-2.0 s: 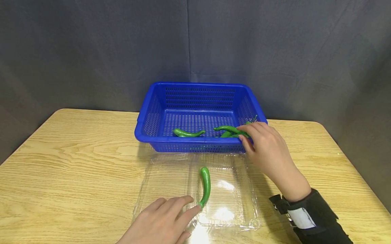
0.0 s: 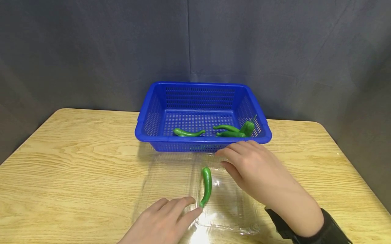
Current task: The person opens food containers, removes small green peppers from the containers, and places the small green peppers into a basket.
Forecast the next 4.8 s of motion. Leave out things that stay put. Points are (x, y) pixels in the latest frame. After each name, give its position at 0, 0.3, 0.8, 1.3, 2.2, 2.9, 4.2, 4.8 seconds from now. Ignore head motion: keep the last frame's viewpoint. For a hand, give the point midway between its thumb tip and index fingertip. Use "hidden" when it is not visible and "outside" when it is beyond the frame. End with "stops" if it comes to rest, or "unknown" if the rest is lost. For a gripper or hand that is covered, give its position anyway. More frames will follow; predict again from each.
small green pepper: (208, 186) (208, 186) (208, 186) (208, 186) (209, 179) (208, 177) (203, 179) (202, 188)
left hand: (201, 220) (202, 220) (203, 221) (205, 224) (207, 231) stops
right hand: (219, 158) (218, 166) (215, 179) (208, 186) (206, 202) (205, 202) (207, 193) (206, 187)

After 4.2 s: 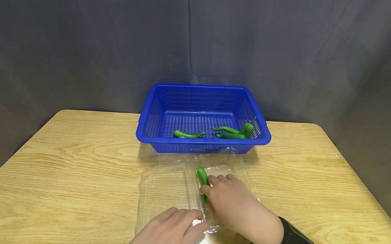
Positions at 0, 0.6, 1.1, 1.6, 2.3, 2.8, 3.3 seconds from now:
small green pepper: (203, 180) (203, 189) (199, 199) (202, 186) (204, 151) (212, 125) hidden
right hand: (207, 193) (206, 188) (201, 198) (202, 185) (203, 150) (212, 128) unknown

